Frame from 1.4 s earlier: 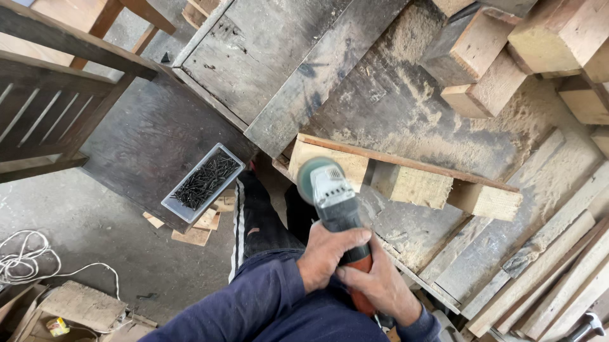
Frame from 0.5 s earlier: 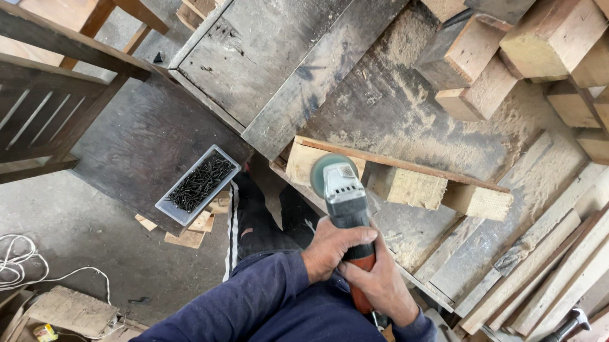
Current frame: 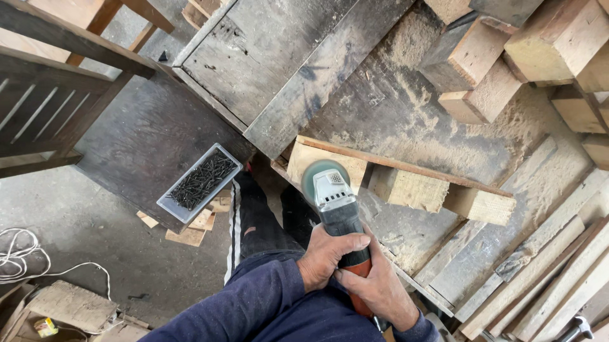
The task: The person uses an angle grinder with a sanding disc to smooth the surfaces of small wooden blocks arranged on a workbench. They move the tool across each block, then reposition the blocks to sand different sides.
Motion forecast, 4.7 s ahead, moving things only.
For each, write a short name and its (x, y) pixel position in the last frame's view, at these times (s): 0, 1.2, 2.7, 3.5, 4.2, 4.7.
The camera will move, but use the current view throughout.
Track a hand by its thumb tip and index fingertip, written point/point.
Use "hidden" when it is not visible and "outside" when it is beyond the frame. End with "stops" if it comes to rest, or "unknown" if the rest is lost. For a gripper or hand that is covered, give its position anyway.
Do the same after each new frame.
angle grinder with sanding disc: (343, 223) (325, 226) (330, 217) (361, 225) (335, 212) (362, 220)
left hand: (364, 239)/(361, 230) (346, 246)/(345, 237) (349, 234)/(347, 227) (382, 244)/(378, 235) (353, 227)/(351, 221) (383, 240)/(378, 232)
right hand: (338, 272)/(354, 223) (321, 279)/(344, 227) (322, 268)/(348, 213) (348, 269)/(372, 229) (328, 262)/(356, 214) (353, 266)/(373, 225)

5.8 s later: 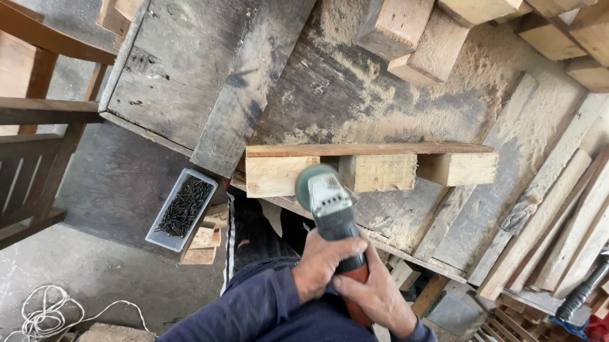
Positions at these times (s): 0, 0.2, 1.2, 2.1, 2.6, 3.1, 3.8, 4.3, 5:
angle grinder with sanding disc: (338, 228) (333, 220) (325, 218) (322, 235) (311, 228) (300, 229) (309, 231) (312, 214) (333, 221)
left hand: (364, 244)/(360, 237) (358, 240)/(354, 233) (348, 237)/(346, 229) (344, 246)/(343, 237) (332, 243)/(329, 235) (320, 242)/(320, 234) (329, 243)/(327, 235) (332, 226)/(332, 220) (353, 238)/(354, 225)
right hand: (336, 280)/(350, 230) (333, 277)/(347, 228) (325, 273)/(343, 221) (315, 279)/(329, 239) (302, 278)/(319, 242) (296, 282)/(309, 233) (307, 280)/(319, 232) (310, 262)/(324, 221) (333, 269)/(350, 217)

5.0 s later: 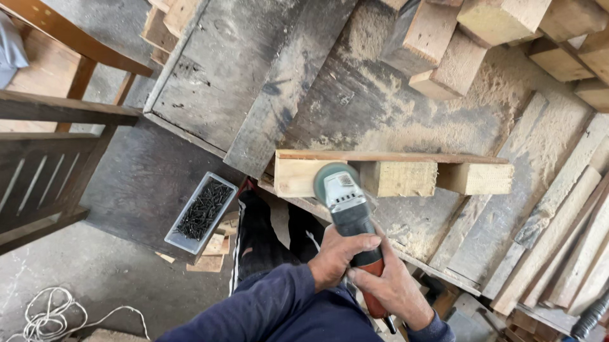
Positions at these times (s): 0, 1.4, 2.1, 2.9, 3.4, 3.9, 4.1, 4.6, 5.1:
angle grinder with sanding disc: (354, 224) (344, 232) (351, 237) (322, 224) (343, 228) (348, 235) (326, 237) (323, 244) (364, 214)
left hand: (375, 240)/(374, 229) (363, 248)/(361, 240) (372, 254)/(368, 246) (340, 238)/(340, 230) (363, 245)/(361, 235) (368, 254)/(367, 246) (343, 256)/(343, 246) (342, 263)/(341, 252) (386, 223)/(379, 214)
right hand: (354, 271)/(368, 222) (340, 278)/(358, 228) (346, 282)/(368, 234) (319, 273)/(347, 220) (341, 276)/(362, 223) (338, 282)/(364, 237) (318, 286)/(343, 236) (315, 294)/(342, 240) (373, 261)/(377, 211)

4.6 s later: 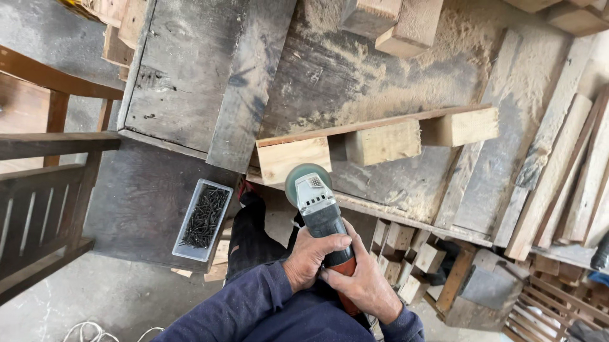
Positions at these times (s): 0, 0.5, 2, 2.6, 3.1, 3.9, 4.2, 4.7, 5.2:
angle grinder with sanding disc: (325, 225) (360, 187) (392, 192) (393, 204) (413, 201) (430, 198) (452, 199) (398, 189) (407, 191)
left hand: (346, 239)/(345, 228) (383, 191)/(375, 185) (417, 197)/(409, 189) (421, 209)/(412, 201) (442, 207)/(430, 200) (465, 206)/(452, 199) (484, 210)/(473, 204) (424, 195)/(414, 191) (436, 195)/(427, 190)
right hand: (326, 274)/(344, 217) (378, 231)/(373, 182) (411, 236)/(405, 182) (414, 245)/(405, 192) (429, 243)/(421, 192) (444, 239)/(438, 195) (459, 239)/(460, 196) (418, 231)/(409, 181) (425, 233)/(422, 183)

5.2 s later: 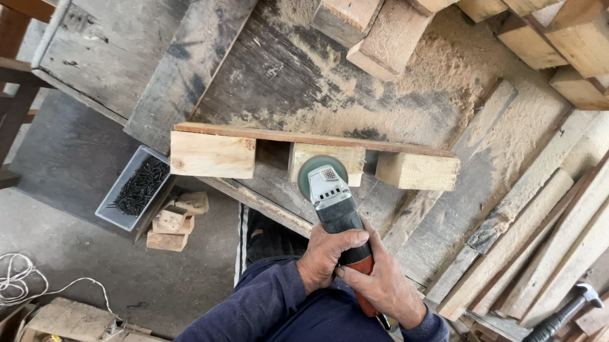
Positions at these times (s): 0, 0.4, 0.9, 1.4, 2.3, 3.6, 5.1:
angle grinder with sanding disc: (341, 220) (367, 223) (361, 226) (361, 232) (343, 209) (338, 212) (354, 215)
left hand: (363, 234)/(361, 225) (389, 242)/(386, 231) (384, 248)/(381, 236) (382, 250)/(379, 241) (367, 225)/(362, 217) (360, 232)/(357, 226) (376, 234)/(372, 223)
right hand: (341, 270)/(364, 215) (363, 272)/(385, 222) (355, 276)/(378, 223) (355, 278)/(378, 229) (339, 261)/(358, 210) (336, 266)/(351, 237) (347, 261)/(372, 217)

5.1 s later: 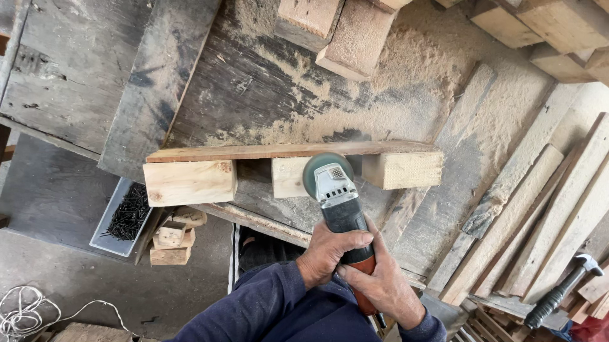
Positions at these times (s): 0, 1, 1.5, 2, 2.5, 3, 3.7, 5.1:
angle grinder with sanding disc: (345, 219) (319, 218) (274, 224) (338, 221) (296, 226) (292, 231) (358, 230) (358, 225)
left hand: (367, 238)/(364, 226) (343, 236)/(336, 227) (298, 241)/(295, 232) (360, 243)/(351, 231) (318, 246)/(314, 235) (312, 250)/(309, 242) (379, 249)/(375, 238) (383, 249)/(377, 238)
right hand: (342, 267)/(364, 218) (314, 269)/(325, 228) (273, 280)/(290, 220) (324, 265)/(338, 233) (292, 279)/(306, 228) (291, 288)/(314, 228) (353, 276)/(373, 230) (354, 275)/(367, 240)

